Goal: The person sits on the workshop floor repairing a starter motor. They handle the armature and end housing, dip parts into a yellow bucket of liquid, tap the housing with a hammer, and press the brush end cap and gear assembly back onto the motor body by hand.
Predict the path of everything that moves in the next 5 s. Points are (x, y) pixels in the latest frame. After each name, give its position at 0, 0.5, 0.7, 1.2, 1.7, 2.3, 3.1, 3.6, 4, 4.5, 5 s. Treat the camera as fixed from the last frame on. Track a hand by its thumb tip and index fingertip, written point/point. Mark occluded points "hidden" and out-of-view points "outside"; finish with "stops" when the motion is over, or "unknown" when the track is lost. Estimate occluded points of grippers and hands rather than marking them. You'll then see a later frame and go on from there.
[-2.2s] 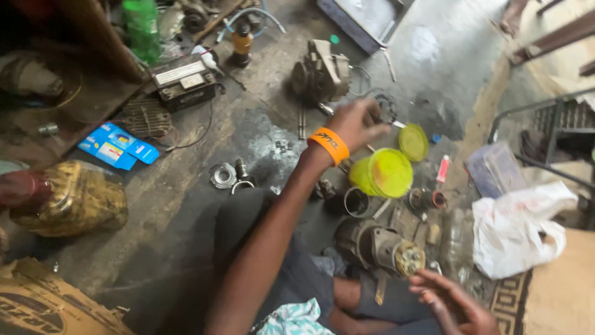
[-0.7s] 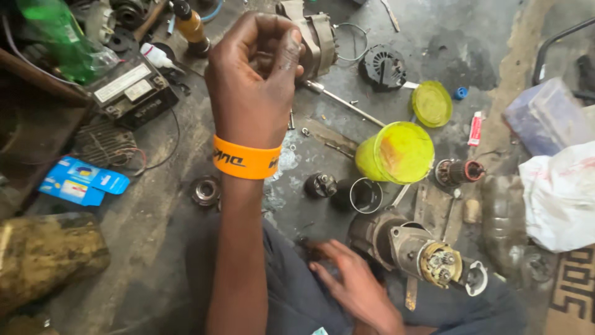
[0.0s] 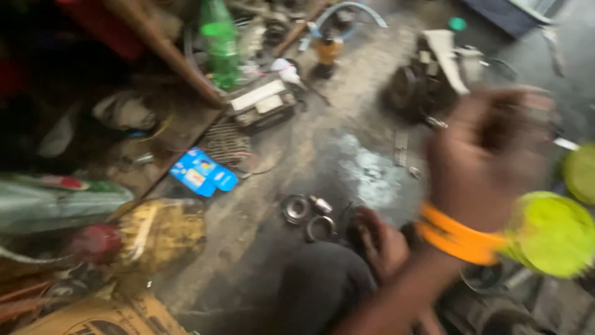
metal ring gear: (321, 229) (385, 310) outside outside outside outside outside outside outside outside outside
left hand: (519, 116)/(517, 111) (513, 102)/(520, 102) (478, 90)/(479, 89) (490, 95)/(480, 99) (528, 114)/(521, 118) (547, 126)/(539, 125) (562, 134)/(549, 132) (567, 135)/(559, 130) (569, 139)/(556, 133) (565, 144)/(557, 138) (561, 156)/(555, 150)
right hand: (358, 234)/(355, 219) (347, 207)/(349, 195) (385, 206)/(388, 196) outside outside outside outside outside outside outside outside

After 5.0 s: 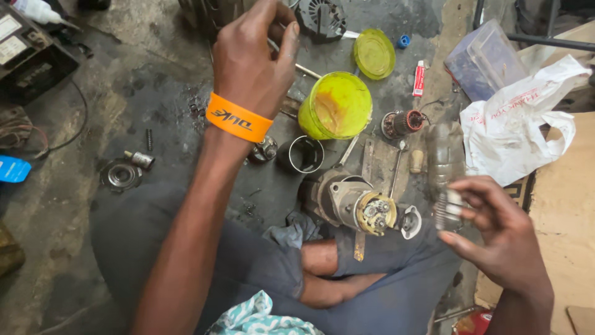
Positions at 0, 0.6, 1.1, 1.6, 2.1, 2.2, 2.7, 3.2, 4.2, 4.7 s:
metal ring gear: (449, 210) (427, 257) (429, 261) (430, 242) (409, 227) (401, 226) (379, 216) (378, 216) (377, 224) (376, 228)
starter motor housing with planetary gears: (354, 203) (354, 203) (362, 209) (368, 210) (374, 207) (372, 209) (364, 205) (368, 205) (362, 205) (360, 205)
left hand: (295, 26)/(286, 21) (362, 181)/(364, 143) (342, 233)/(381, 187) (344, 241)/(388, 178) (359, 231)/(386, 169) (357, 232)/(387, 174) (347, 230)/(381, 178) (353, 233)/(388, 176) (353, 238)/(387, 222) (365, 231)/(401, 206)
right hand: (442, 236)/(454, 189) (431, 280)/(439, 240) (427, 284)/(440, 244) (428, 266)/(443, 226) (402, 253)/(416, 212) (391, 251)/(408, 202) (373, 241)/(390, 177) (389, 249)/(405, 189) (384, 215)/(387, 198) (383, 215)/(385, 197)

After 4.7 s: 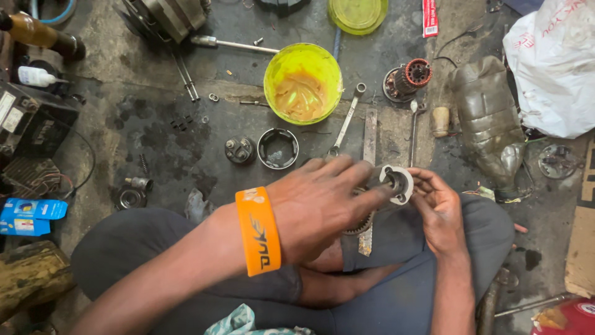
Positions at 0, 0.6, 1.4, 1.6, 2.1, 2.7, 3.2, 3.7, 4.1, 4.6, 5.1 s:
metal ring gear: (359, 221) (362, 229) (358, 224) (357, 222) (359, 225) (363, 225) (348, 213) (352, 216) (358, 218) (342, 185) (343, 183)
starter motor housing with planetary gears: (377, 185) (374, 189) (374, 188) (373, 187) (371, 185) (372, 186) (363, 199) (375, 195) (378, 194) (359, 194) (361, 191)
left hand: (346, 227)/(386, 191) (362, 266)/(386, 198) (328, 242)/(371, 215) (328, 237)/(375, 216) (348, 262)/(384, 222) (348, 230)/(386, 193) (328, 239)/(380, 180) (329, 229)/(389, 189) (340, 226)/(393, 196) (332, 210)/(370, 148) (342, 212)/(369, 147)
right hand: (407, 193)/(407, 172) (403, 191)/(402, 172) (406, 193)/(403, 173) (406, 194)/(402, 173) (407, 195)/(405, 173) (406, 195)/(405, 173) (407, 199)/(406, 175) (403, 195)/(403, 177) (401, 191)/(401, 172) (398, 193)/(397, 176) (396, 194)/(393, 178)

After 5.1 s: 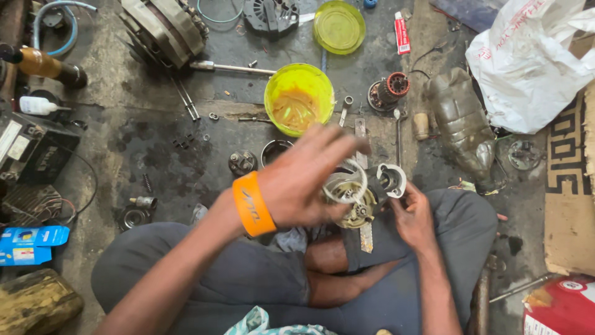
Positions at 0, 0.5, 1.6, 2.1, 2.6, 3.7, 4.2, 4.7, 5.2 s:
metal ring gear: (345, 182) (360, 210) (362, 208) (368, 207) (363, 208) (365, 210) (369, 210) (363, 210) (362, 208)
starter motor housing with planetary gears: (355, 195) (363, 196) (335, 196) (342, 198) (342, 198) (345, 199) (348, 200) stops
left hand: (346, 209)/(365, 149) (358, 235)/(377, 173) (310, 205)/(320, 164) (322, 205)/(324, 168) (324, 205)/(325, 172) (326, 208)/(327, 178) (329, 209)/(331, 179) (328, 210)/(330, 182) (330, 211)/(333, 184)
right hand: (387, 196)/(383, 181) (384, 196)/(382, 180) (371, 237)/(352, 187) (379, 235)/(370, 183) (378, 233)/(356, 185) (379, 234)/(357, 193) (382, 235)/(364, 196) (381, 236)/(362, 186) (373, 242)/(363, 175)

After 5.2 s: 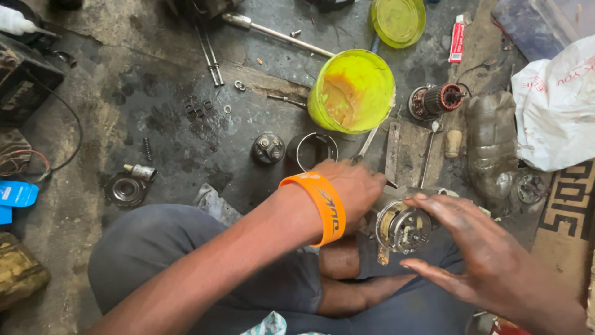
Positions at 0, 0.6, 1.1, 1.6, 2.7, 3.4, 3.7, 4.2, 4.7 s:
metal ring gear: (409, 230) (412, 230) (457, 255) (448, 256) (416, 233) (415, 229) (410, 234) stops
left hand: (360, 220)/(366, 191) (364, 215)/(371, 189) (405, 229)/(424, 189) (419, 278)/(478, 236) (398, 261)/(406, 213) (387, 257)/(395, 212) (386, 250)/(382, 232) (385, 262)/(374, 258) (384, 267)/(374, 257)
right hand: (409, 264)/(425, 198) (414, 262)/(424, 213) (452, 281)/(459, 222) (490, 267)/(426, 218) (451, 184)/(459, 166) (417, 257)/(420, 208) (419, 256)/(418, 209) (427, 262)/(409, 213) (426, 263)/(407, 214)

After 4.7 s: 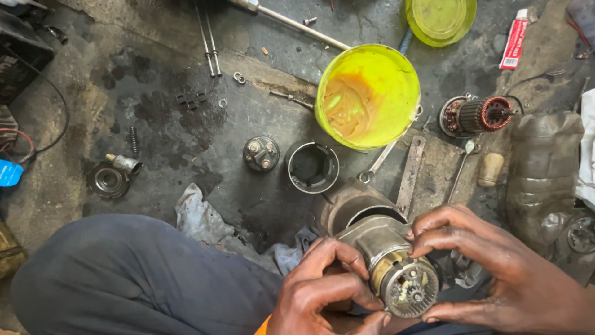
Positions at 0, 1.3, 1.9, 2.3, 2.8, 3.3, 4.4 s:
metal ring gear: (410, 288) (411, 290) (408, 295) (413, 284) (410, 284) (410, 284) (396, 286)
starter motor housing with planetary gears: (381, 245) (381, 245) (382, 247) (386, 236) (385, 233) (385, 233) (339, 238)
left hand: (377, 318)/(366, 303) (390, 303)/(372, 255) (382, 297)/(381, 225) (394, 273)/(390, 217) (306, 166)/(320, 161) (351, 224)/(357, 196) (374, 317)/(374, 253)
right hand: (432, 323)/(416, 257) (417, 274)/(409, 240) (414, 313)/(393, 258) (410, 327)/(397, 244) (417, 290)/(416, 146) (513, 334)/(496, 278) (384, 268)/(386, 241)

